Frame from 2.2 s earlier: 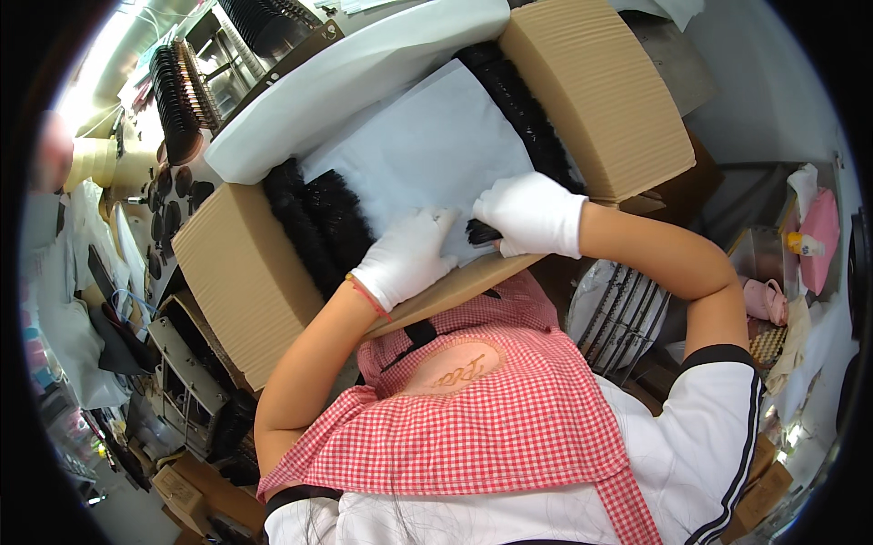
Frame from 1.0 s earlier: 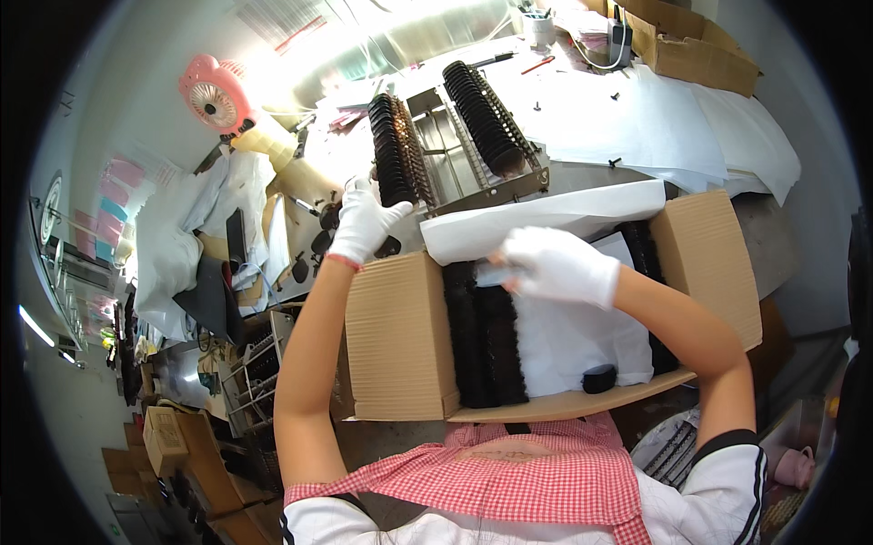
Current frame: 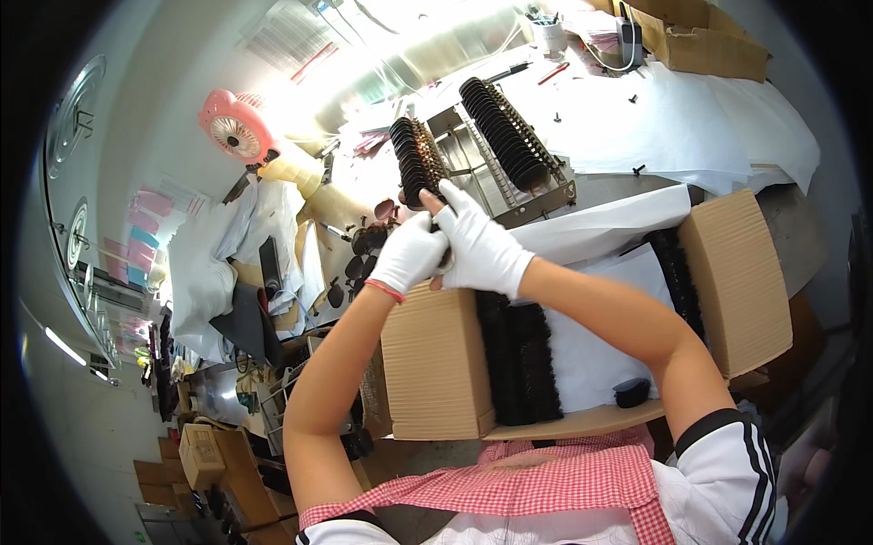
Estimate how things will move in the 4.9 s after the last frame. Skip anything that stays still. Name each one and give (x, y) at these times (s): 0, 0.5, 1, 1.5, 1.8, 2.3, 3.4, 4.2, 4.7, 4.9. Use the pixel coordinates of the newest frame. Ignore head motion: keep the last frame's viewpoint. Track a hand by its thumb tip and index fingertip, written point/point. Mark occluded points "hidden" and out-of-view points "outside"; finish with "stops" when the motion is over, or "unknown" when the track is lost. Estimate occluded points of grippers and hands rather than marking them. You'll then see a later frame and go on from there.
stack of dark lenses: (442, 245) (481, 212) (480, 211) (480, 197) (464, 185) (451, 206) (468, 182) (479, 212) (478, 194) (452, 199)
left hand: (436, 233)/(431, 229) (426, 198)/(399, 172) (430, 196)/(413, 181) (414, 179)/(411, 170) (418, 187)/(414, 183) (444, 218)/(450, 218) (417, 168)/(418, 170) (428, 133)/(413, 111) (401, 127)/(398, 110) (413, 174)/(421, 163)
right hand: (438, 269)/(429, 195) (472, 227)/(464, 206) (475, 230)/(461, 212) (471, 213)/(452, 184) (449, 203)/(446, 169) (444, 229)/(433, 183) (445, 203)/(448, 167) (469, 228)/(464, 204) (468, 211)/(462, 175) (435, 219)/(435, 175)

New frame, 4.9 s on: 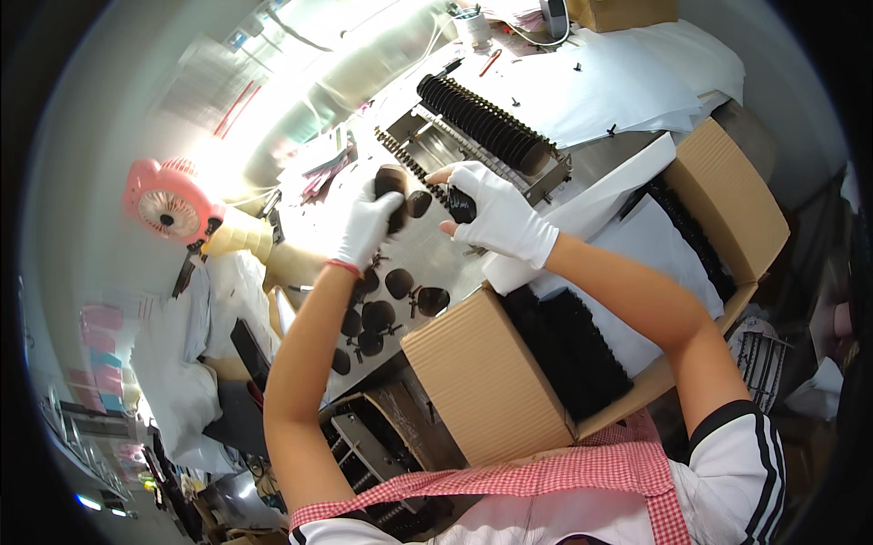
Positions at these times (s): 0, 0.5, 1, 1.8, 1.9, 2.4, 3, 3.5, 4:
stack of dark lenses: (461, 206) (414, 327) (354, 368) (360, 432) (363, 440) (420, 359) (564, 270) hidden hidden
left hand: (395, 195)/(397, 181) (397, 304)/(423, 281) (321, 352)/(344, 344) (328, 429)/(340, 406) (329, 440)/(344, 416) (385, 365)/(401, 327) (571, 292)/(568, 269) (569, 257)/(562, 256) (523, 163)/(472, 143)
right hand: (448, 233)/(435, 184) (429, 350)/(384, 299) (406, 193)/(412, 188) (423, 187)/(432, 184) (413, 196)/(420, 189) (438, 336)/(417, 316) (603, 277)/(595, 268) (585, 259)/(573, 244) (468, 250)/(469, 206)

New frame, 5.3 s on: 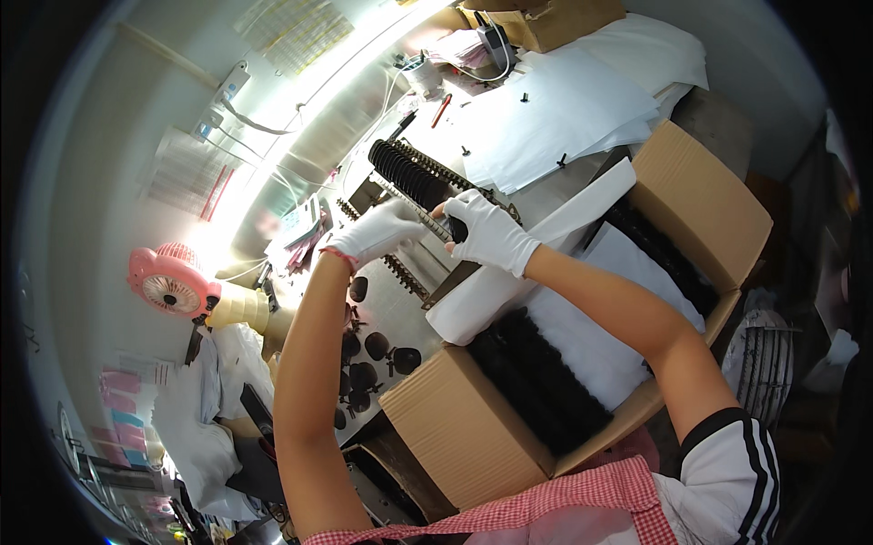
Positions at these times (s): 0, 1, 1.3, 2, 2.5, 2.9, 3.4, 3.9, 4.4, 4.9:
stack of dark lenses: (457, 229) (446, 222) (423, 238) (434, 234) (431, 224) (431, 230) (416, 222) (428, 222) (421, 218) (477, 346)
left hand: (425, 227)/(412, 222) (403, 199)/(391, 191) (426, 232)/(429, 229) (443, 235)/(438, 223) (417, 174)/(388, 168) (416, 172)/(402, 169) (412, 220)/(420, 222) (391, 159)/(368, 149) (374, 162)/(366, 162) (440, 303)/(481, 306)
right hand: (446, 251)/(437, 213) (437, 239)/(431, 206) (415, 263)/(408, 201) (417, 256)/(402, 212) (431, 233)/(425, 226) (431, 235)/(425, 226) (408, 248)/(398, 195) (426, 232)/(419, 213) (422, 228)/(414, 195) (480, 362)/(439, 318)

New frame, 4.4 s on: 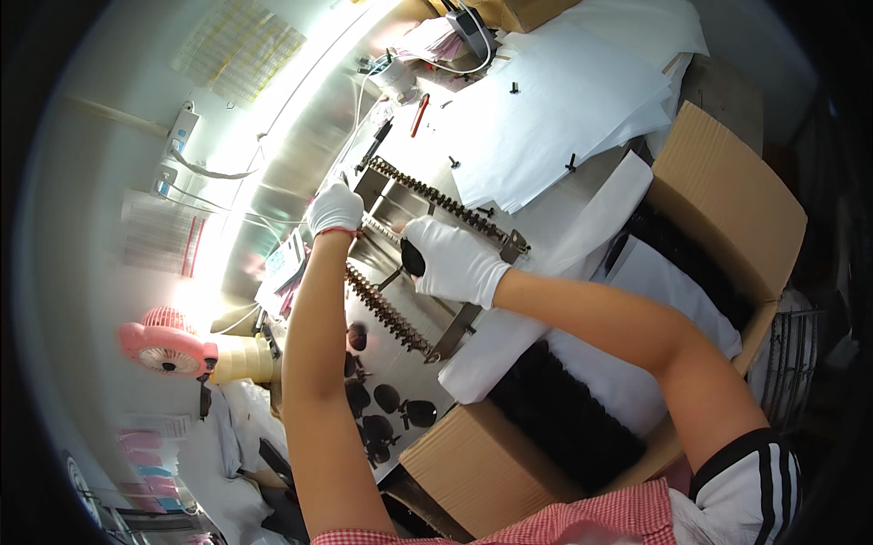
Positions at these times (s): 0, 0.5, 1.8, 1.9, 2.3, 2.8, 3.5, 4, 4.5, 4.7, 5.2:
stack of dark lenses: (412, 256) (496, 417) (550, 300) (550, 305) (551, 314) (541, 336) (534, 338) (533, 342) hidden hidden hidden
left hand: (351, 189)/(342, 189) (448, 378)/(497, 368) (547, 333)/(523, 341) (541, 334)/(525, 339) (546, 346)/(519, 342) (553, 353)/(506, 346) (548, 362)/(508, 349) (550, 362)/(510, 349) (561, 360)/(522, 338) stops
right hand: (416, 268)/(400, 230) (501, 427)/(448, 410) (562, 321)/(548, 290) (561, 322)/(547, 288) (564, 322)/(554, 297) (555, 336)/(541, 312) (554, 327)/(539, 317) (527, 320)/(532, 313) (520, 321)/(526, 324) (518, 329)/(534, 328) (558, 352)/(556, 329)

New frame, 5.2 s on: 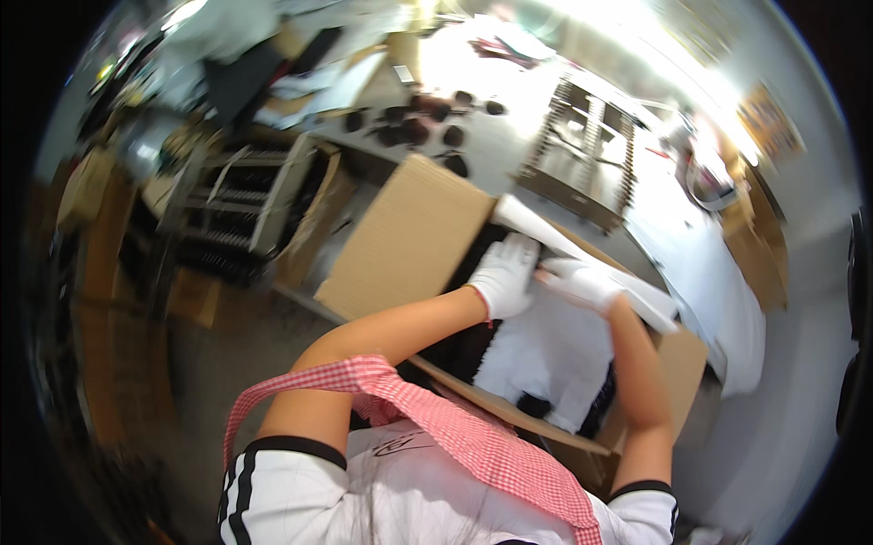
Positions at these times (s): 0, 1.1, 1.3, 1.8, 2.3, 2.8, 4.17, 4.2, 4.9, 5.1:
metal lens rack: (584, 150) (584, 150) (584, 150) (584, 150) (584, 150) (584, 150) (769, 211) (777, 222) (776, 252) (758, 186)
metal lens rack: (235, 207) (235, 206) (227, 194) (283, 59) (281, 54) (286, 62) (584, 77) (594, 80) (585, 134) (584, 136)
left hand: (527, 288)/(532, 245) (228, 210)/(241, 147) (215, 201)/(232, 141) (282, 94)/(228, 79) (320, 92)/(260, 91) (329, 102)/(273, 90) (574, 116)/(523, 85) (584, 124)/(533, 91) (580, 199)/(577, 173) (559, 232)/(557, 221)
right hand: (540, 276)/(544, 273) (314, 231)/(312, 213) (314, 234)/(315, 214) outside (327, 1)/outside (331, 14)/(329, 10) (791, 258)/(775, 241) (800, 277)/(785, 255) (822, 351)/(805, 326) (843, 263)/(819, 244)

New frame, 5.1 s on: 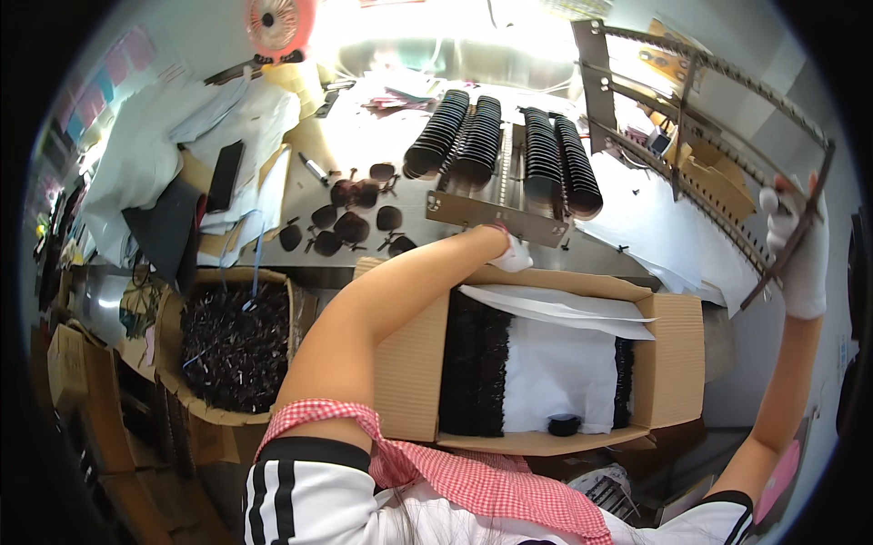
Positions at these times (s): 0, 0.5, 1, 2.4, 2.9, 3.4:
metal lens rack: (696, 150) (530, 37) (139, 253) (196, 324) (216, 347) (273, 314)
thin metal rod: hidden hidden hidden hidden (362, 218) (743, 328)
left hand: (522, 262)/(515, 251) (482, 200)/(429, 145) (225, 247)/(144, 260) (187, 350)/(160, 294) (192, 375)/(176, 323) (235, 361)/(221, 279)
right hand: (802, 184)/(772, 176) outside (141, 162)/(125, 138) (382, 182)/(382, 192) (433, 175)/(424, 184) (773, 381)/(770, 373)

